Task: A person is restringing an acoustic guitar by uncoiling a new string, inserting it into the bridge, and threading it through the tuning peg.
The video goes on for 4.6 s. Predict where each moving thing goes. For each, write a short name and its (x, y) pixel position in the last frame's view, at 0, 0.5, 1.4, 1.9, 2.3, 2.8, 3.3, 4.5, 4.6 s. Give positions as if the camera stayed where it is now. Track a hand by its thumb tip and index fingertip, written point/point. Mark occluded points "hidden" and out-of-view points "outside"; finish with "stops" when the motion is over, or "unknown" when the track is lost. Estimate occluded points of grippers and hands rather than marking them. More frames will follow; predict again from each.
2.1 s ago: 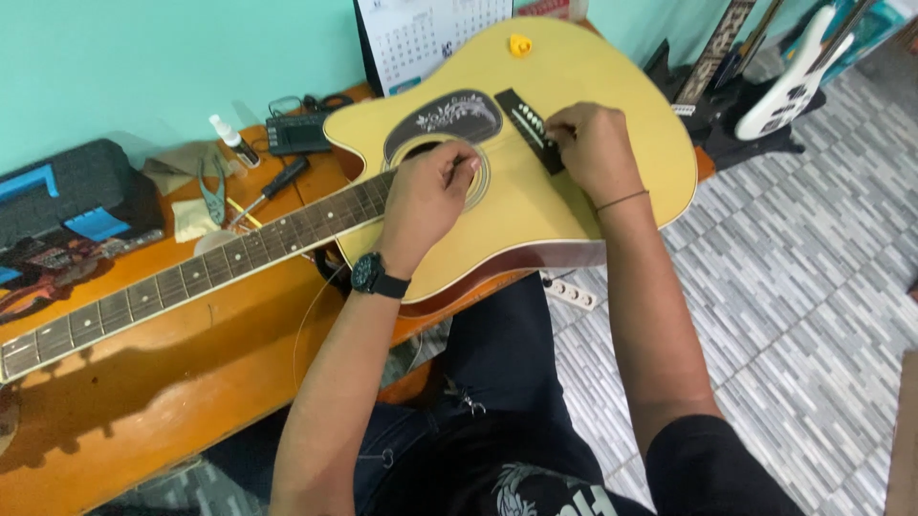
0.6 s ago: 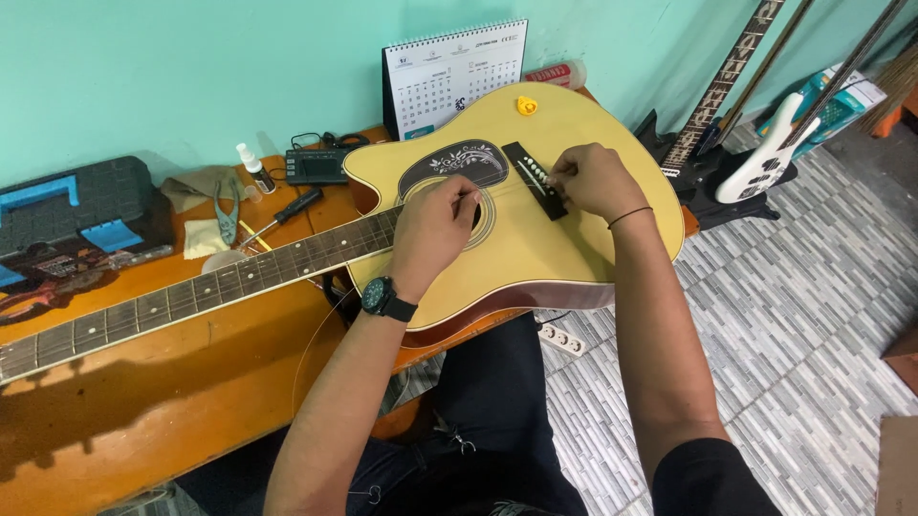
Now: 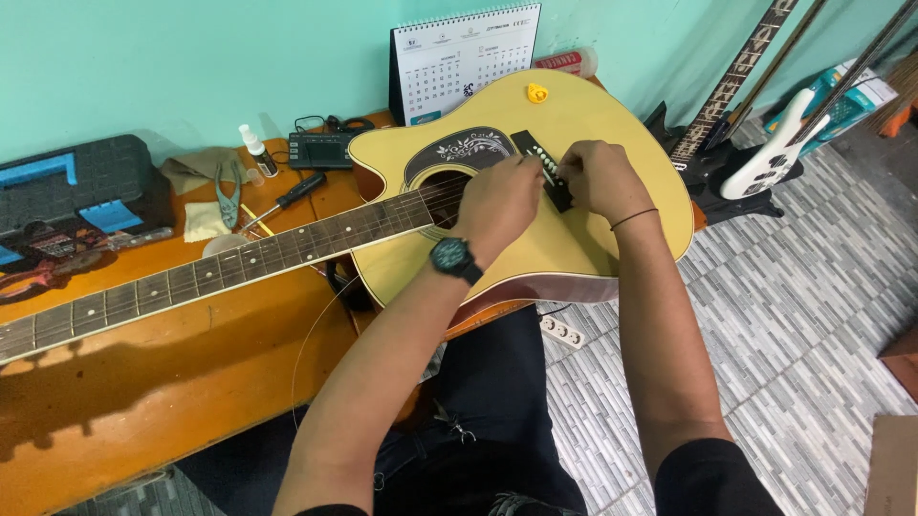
left hand: (535, 180)/(535, 178) (546, 168)/(552, 167) (541, 170)/(544, 167) (542, 170)/(542, 172) (541, 170)/(541, 174) (548, 172)/(550, 173) (541, 171)/(543, 176) stops

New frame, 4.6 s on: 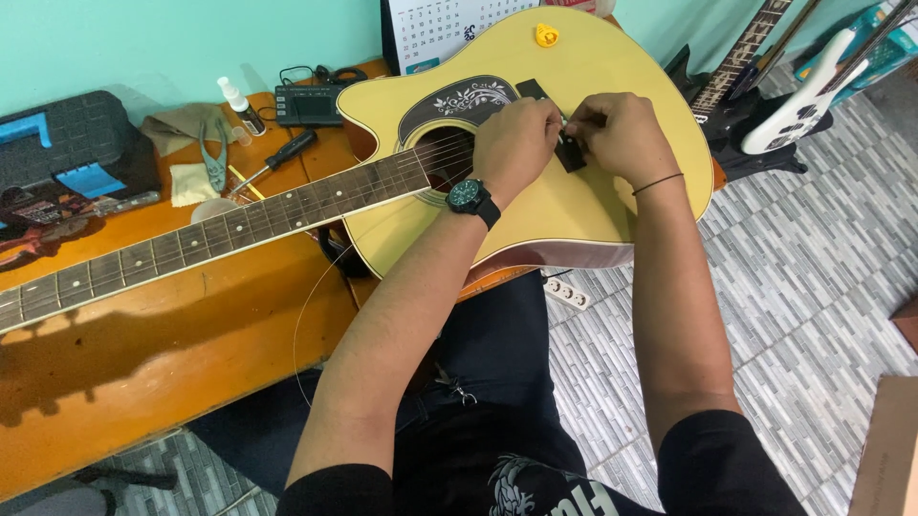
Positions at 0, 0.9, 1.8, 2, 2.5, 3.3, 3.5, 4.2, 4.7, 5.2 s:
thin metal guitar string: (347, 249) (346, 253) (200, 289) (151, 313) (106, 368) (128, 332) (145, 332) (158, 356) (155, 373) (180, 391)
left hand: (550, 122)/(552, 130) (538, 117)/(545, 127) (6, 338)/(27, 350) outside outside outside outside outside outside outside
right hand: (587, 129)/(572, 137) (569, 126)/(580, 129) (63, 320)/(57, 327) outside outside outside outside outside outside outside

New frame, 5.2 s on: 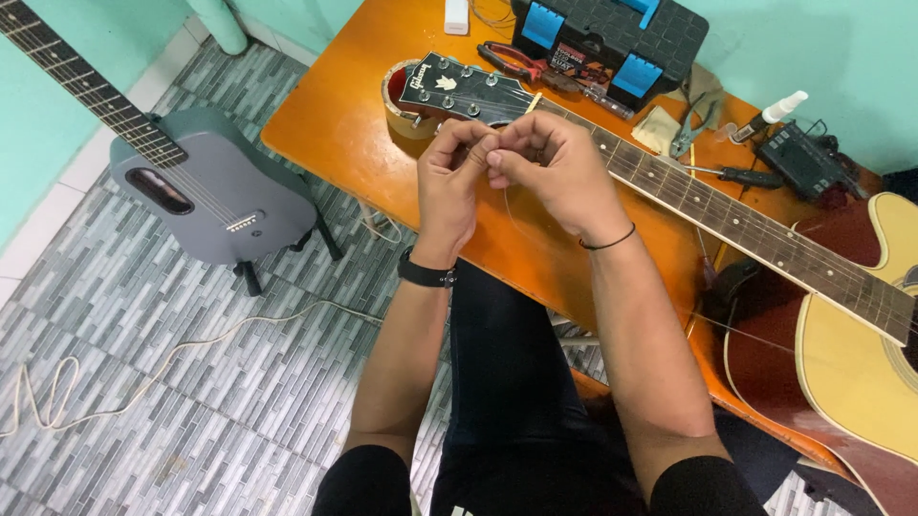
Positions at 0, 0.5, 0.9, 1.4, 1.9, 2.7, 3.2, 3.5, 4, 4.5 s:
thin metal guitar string: (720, 324) (717, 303) (715, 297) (718, 284) (711, 252) (703, 237) (706, 229) (711, 221) (696, 209) (690, 204)
left hand: (493, 132)/(495, 131) (493, 150)/(496, 143) (496, 169)/(504, 156) (487, 160)/(488, 158) (470, 131)/(475, 147) (467, 125)/(473, 137) (453, 124)/(457, 119) (458, 120)/(458, 105) (463, 100)/(465, 114) (451, 97)/(462, 92)
right hand: (490, 155)/(495, 145) (503, 158)/(496, 156) (503, 180)/(497, 186) (498, 180)/(491, 167) (486, 140)/(480, 137) (485, 116)/(482, 128) (495, 111)/(489, 118) (513, 109)/(488, 119) (483, 109)/(473, 90) (470, 79)/(473, 90)

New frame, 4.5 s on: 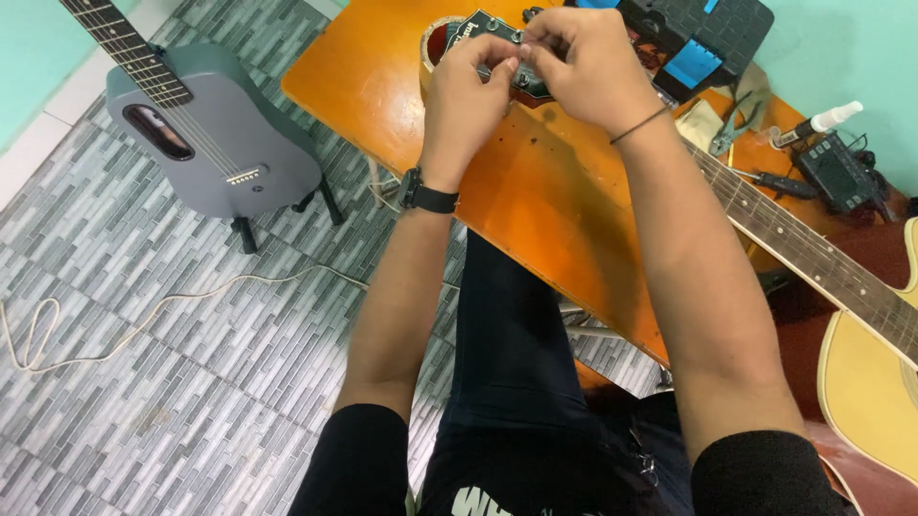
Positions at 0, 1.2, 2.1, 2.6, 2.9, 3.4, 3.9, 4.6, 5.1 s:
thin metal guitar string: (753, 208) (770, 219) (775, 223) (778, 226) (780, 225) (781, 227) (780, 225) stops
left hand: (509, 61)/(522, 58) (519, 88)/(516, 68) (521, 89)/(514, 65) (521, 88)/(516, 62) (522, 87)/(516, 65) (522, 90)/(521, 69) (517, 63)/(521, 64) (519, 65)/(524, 68) (524, 88)/(517, 72)
right hand: (531, 44)/(533, 57) (523, 47)/(524, 60) (525, 48)/(523, 58) (524, 50)/(524, 62) (524, 48)/(524, 63) (532, 54)/(531, 71) (510, 45)/(513, 53) (522, 45)/(524, 53) (524, 48)/(530, 55)

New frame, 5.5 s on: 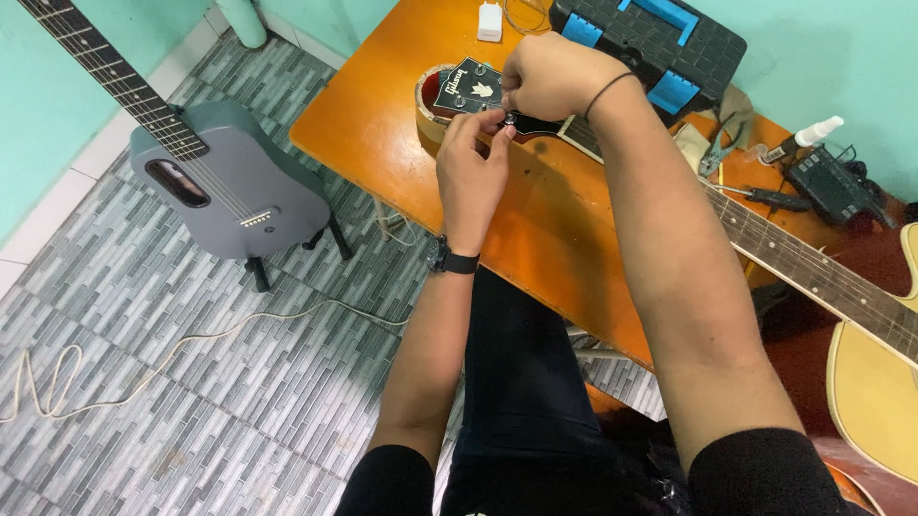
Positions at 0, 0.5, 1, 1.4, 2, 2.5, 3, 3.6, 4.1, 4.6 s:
thin metal guitar string: (760, 239) (763, 248) (763, 248) (765, 251) (759, 248) (763, 251) (760, 250) (769, 247) (776, 249) (777, 253)
left hand: (510, 128)/(504, 117) (511, 128)/(507, 122) (506, 129)/(509, 121) (505, 129)/(505, 127) (501, 140)/(504, 124) (500, 139)/(499, 118) (505, 127)/(512, 121) (513, 104)/(523, 99) (511, 107)/(515, 118) (513, 108)/(514, 121)
right hand: (514, 94)/(515, 107) (514, 88)/(508, 105) (528, 98)/(502, 106) (518, 113)/(507, 109) (513, 107)/(505, 106) (523, 101)/(511, 99) (533, 101)/(518, 112) (548, 90)/(516, 85) (587, 126)/(565, 125) (579, 131)/(553, 112)

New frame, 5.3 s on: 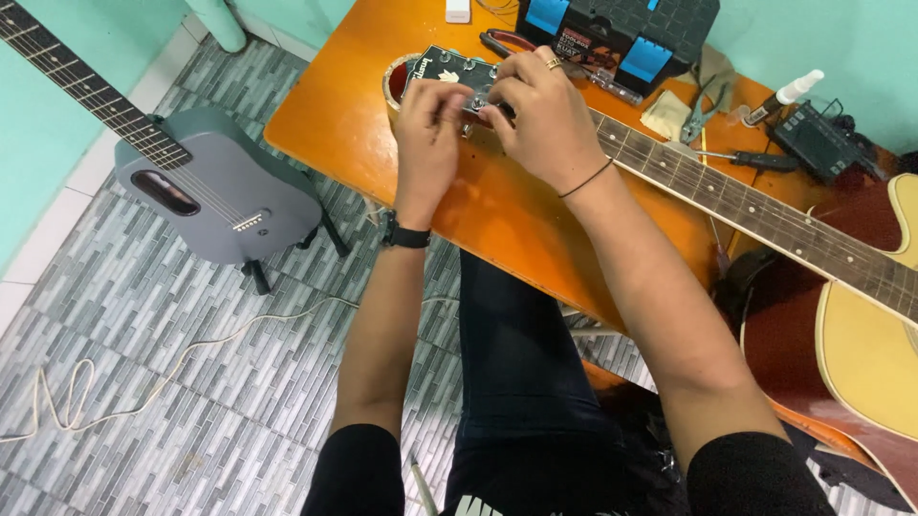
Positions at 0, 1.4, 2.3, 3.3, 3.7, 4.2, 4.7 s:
thin metal guitar string: (746, 218) (726, 221) (729, 223) (751, 221) (758, 232) (756, 227) (750, 225)
left hand: (458, 92)/(471, 95) (448, 97)/(463, 107) (465, 75)/(460, 93) (467, 82)/(480, 85) (469, 95)/(477, 96) (479, 88)/(479, 89) (476, 90)/(480, 98)
right hand: (481, 110)/(498, 102) (491, 103)/(498, 111) (488, 111)/(500, 113) (497, 110)/(498, 116) (500, 105)/(504, 110) (515, 109)/(501, 108) (521, 115)/(501, 110)

